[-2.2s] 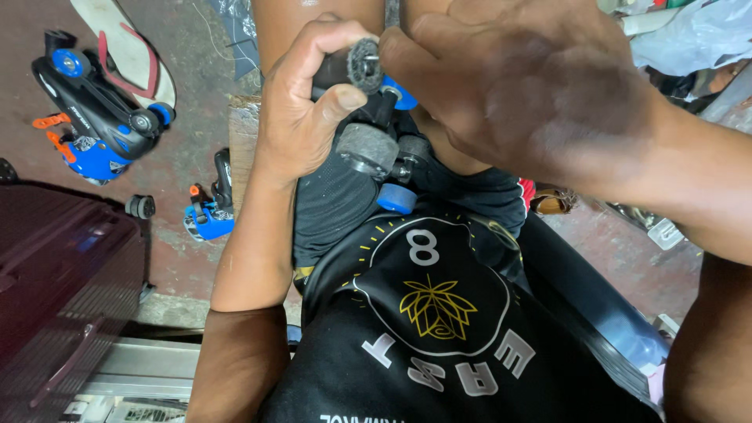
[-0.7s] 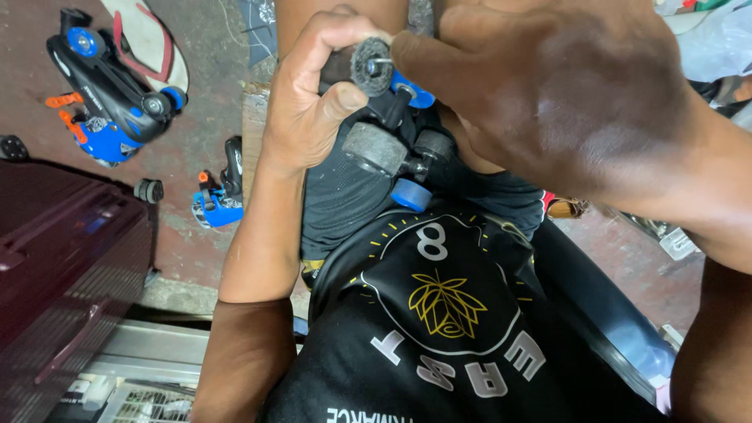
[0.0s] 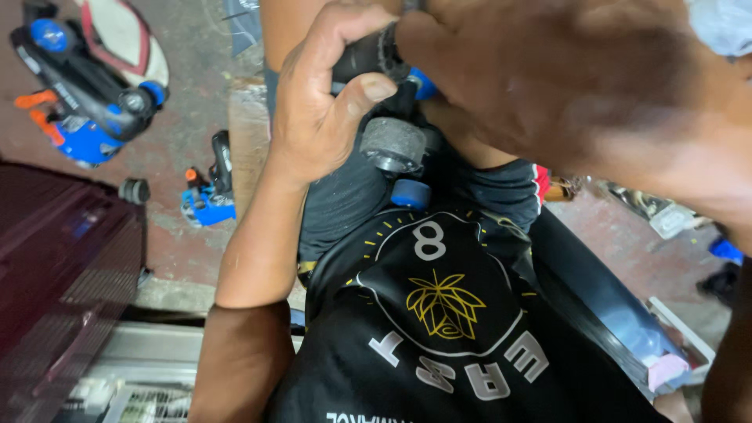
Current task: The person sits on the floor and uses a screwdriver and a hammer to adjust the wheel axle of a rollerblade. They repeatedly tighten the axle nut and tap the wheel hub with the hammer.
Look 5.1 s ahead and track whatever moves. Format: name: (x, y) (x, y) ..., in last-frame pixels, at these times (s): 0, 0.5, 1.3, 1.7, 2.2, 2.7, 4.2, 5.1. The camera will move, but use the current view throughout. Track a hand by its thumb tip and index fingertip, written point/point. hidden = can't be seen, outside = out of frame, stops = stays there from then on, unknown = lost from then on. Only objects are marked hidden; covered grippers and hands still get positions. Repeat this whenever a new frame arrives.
black roller skate with grey and blue wheels: (394, 123) (403, 129) (389, 114) (402, 105) (370, 125) (321, 151) (314, 173) (327, 153)
small thin metal screwdriver: hidden hidden (427, 10) outside outside (325, 72) (341, 91) (314, 84)
left hand: (392, 85)/(379, 33) (406, 80)/(387, 38) (364, 53)/(355, 5) (395, 51)/(377, 1) (341, 109)/(342, 39) (239, 119)/(289, 67) (237, 103)/(314, 70) (256, 82)/(317, 42)
right hand: (442, 83)/(456, 58) (484, 85)/(482, 59) (408, 87)/(416, 6) (439, 53)/outside (531, 21)/(520, 13) (401, 80)/(336, 56) (392, 107)/(373, 73) (404, 110)/(352, 83)

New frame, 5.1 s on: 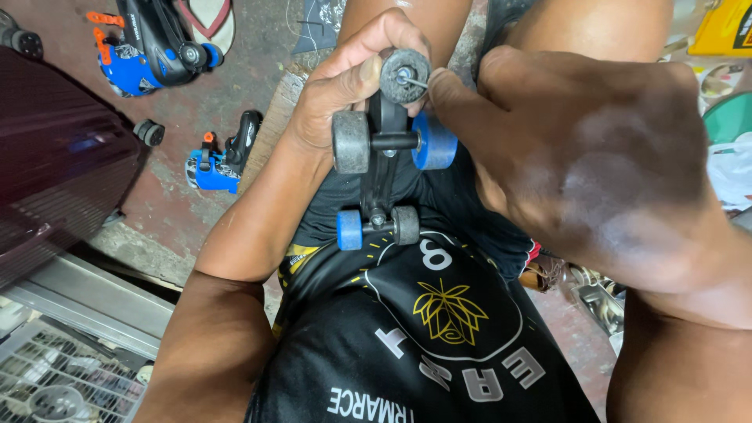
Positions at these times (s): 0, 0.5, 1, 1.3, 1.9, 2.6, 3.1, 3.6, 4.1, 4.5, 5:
black roller skate with grey and blue wheels: (388, 147) (393, 138) (411, 134) (418, 145) (429, 150) (434, 158) (442, 160) (416, 156) (424, 164) (433, 170) (445, 162)
small thin metal screwdriver: (417, 82) (422, 69) (457, 57) hidden hidden hidden hidden (485, 98) hidden hidden hidden
left hand: (366, 66)/(414, 60) (376, 59)/(408, 59) (410, 63)/(435, 67) (429, 71)/(444, 70) (460, 82)/(469, 78) (501, 110)/(503, 79) (505, 110)/(505, 83) (438, 101)/(461, 77) (466, 112)/(473, 85) (481, 119)/(483, 95) (506, 115)/(505, 85)
right hand: (477, 127)/(447, 92) (472, 113)/(440, 74) (507, 127)/(482, 56) (539, 87)/(540, 77) (537, 105)/(541, 104) (506, 109)/(527, 89) (509, 126)/(538, 102) (544, 127)/(518, 106) (505, 118)/(524, 104) (525, 137)/(518, 119) (562, 140)/(552, 123)

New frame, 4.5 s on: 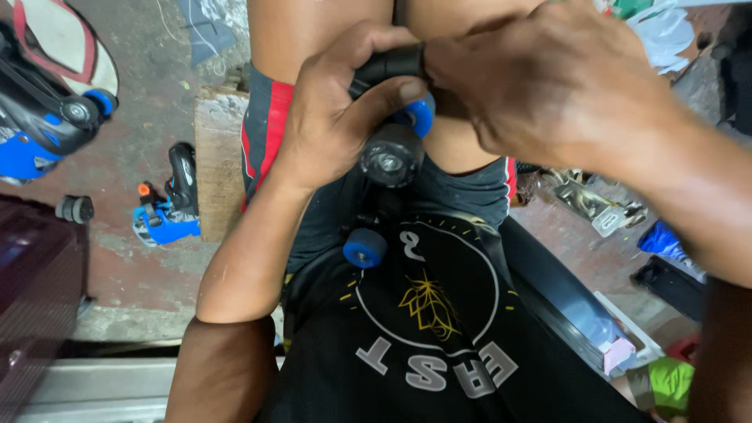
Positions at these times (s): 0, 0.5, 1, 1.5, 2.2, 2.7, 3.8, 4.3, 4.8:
black roller skate with grey and blue wheels: (385, 155) (395, 145) (398, 147) (402, 143) (402, 144) (387, 150) (376, 157) (396, 147) (392, 145)
left hand: (415, 87)/(408, 58) (439, 75)/(427, 42) (436, 81)/(429, 53) (443, 73)/(436, 43) (426, 88)/(420, 49) (363, 94)/(384, 65) (374, 79)/(354, 56) (377, 80)/(349, 56) (360, 80)/(345, 52)
right hand: (465, 90)/(452, 74) (502, 77)/(486, 61) (485, 85)/(492, 78) (478, 88)/(484, 78) (487, 102)/(495, 72) (498, 108)/(506, 15) unknown

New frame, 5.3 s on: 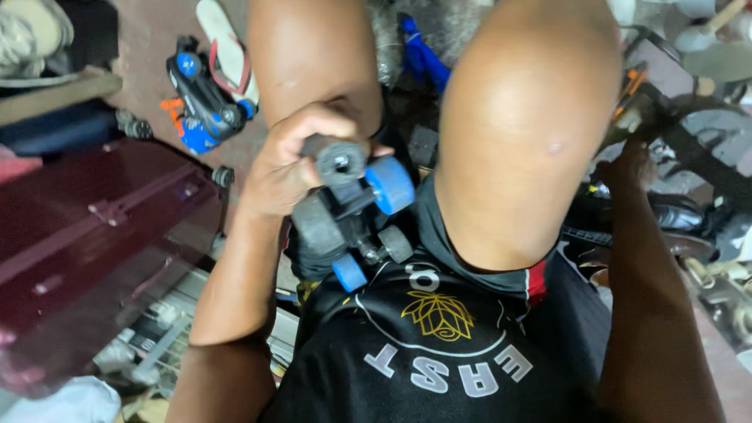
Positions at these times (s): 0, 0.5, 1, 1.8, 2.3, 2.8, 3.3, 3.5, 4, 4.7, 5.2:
black roller skate with grey and blue wheels: (353, 206) (329, 220) (300, 226) (310, 223) (329, 222) (352, 217) (345, 217) (314, 226) (301, 228) (337, 225) (344, 228)
large screwdriver with yellow and grey handle: hidden hidden (636, 238) (594, 274) (583, 305) (592, 289) (546, 286) (519, 301) (461, 333) (583, 274) (605, 266)
left hand: (308, 174)/(351, 134) (286, 188)/(335, 145) (244, 181)/(317, 154) (265, 181)/(327, 142) (310, 170)/(349, 128) (369, 162)/(376, 142) (366, 159)/(372, 134) (328, 184)/(340, 147) (261, 195)/(326, 151) (357, 172)/(361, 146) (374, 179)/(372, 144)
right hand: (594, 147)/(630, 138) (603, 224)/(611, 212) (616, 194)/(615, 180) (448, 240)/(360, 178) (428, 247)/(351, 168) (390, 216)/(368, 183) (378, 192)/(372, 173) (396, 256)/(388, 223) (344, 244)/(307, 196) (422, 217)/(397, 187) (421, 210)/(418, 196)

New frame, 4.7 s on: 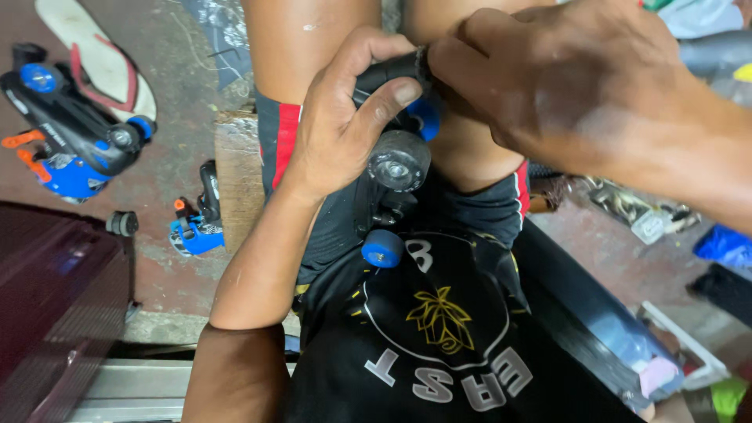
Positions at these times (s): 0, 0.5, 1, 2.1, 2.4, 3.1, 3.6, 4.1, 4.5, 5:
black roller skate with grey and blue wheels: (388, 159) (405, 154) (408, 147) (411, 153) (412, 152) (332, 166) (335, 167) (343, 168) stops
large screwdriver with yellow and grey handle: (719, 59) (746, 37) outside (736, 31) (722, 35) (684, 45) (649, 55) (646, 47) (649, 49) hidden
left hand: (411, 86)/(407, 59) (441, 82)/(429, 47) (446, 83)/(432, 45) (445, 96)/(440, 56) (439, 98)/(437, 59) (268, 113)/(330, 87) (275, 116)/(333, 87) (286, 125)/(341, 88) (306, 112)/(365, 88) (293, 132)/(343, 86)
right hand: (497, 109)/(472, 80) (496, 100)/(492, 86) (491, 89)/(502, 82) (501, 106)/(504, 91) (513, 93)/(512, 90) (441, 81)/(433, 52) (427, 102)/(426, 75) (427, 102)/(429, 70) (426, 98)/(428, 67) (438, 94)/(440, 66)

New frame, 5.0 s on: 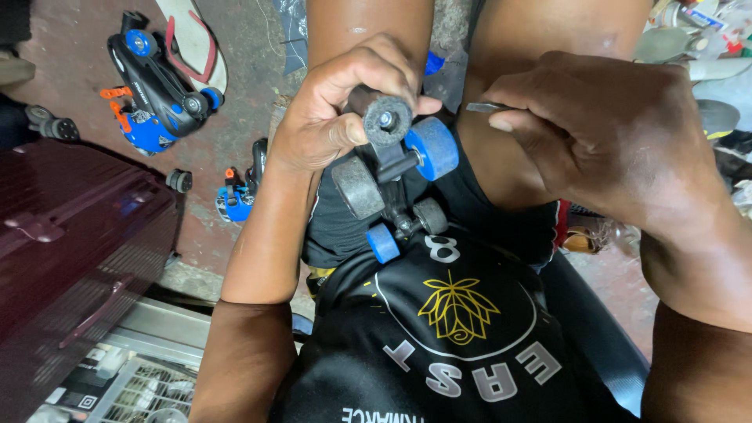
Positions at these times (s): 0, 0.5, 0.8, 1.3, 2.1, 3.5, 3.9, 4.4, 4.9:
black roller skate with grey and blue wheels: (394, 170) (396, 176) (393, 171) (413, 161) (430, 162) (423, 159) (430, 154) (443, 159) (444, 167)
left hand: (351, 134)/(403, 97) (357, 125)/(416, 110) (354, 136)/(402, 95) (414, 110)/(431, 83) (468, 93)/(463, 75) (455, 95)/(468, 73) (458, 83)/(470, 76) (486, 92)/(490, 80) (495, 96)/(496, 81)
right hand: (493, 119)/(500, 93) (497, 127)/(503, 92) (504, 127)/(507, 94) (537, 130)/(504, 96) (508, 110)/(520, 102) (524, 100)/(524, 72) (514, 121)/(519, 83) (504, 107)/(537, 93) (534, 120)/(543, 105)

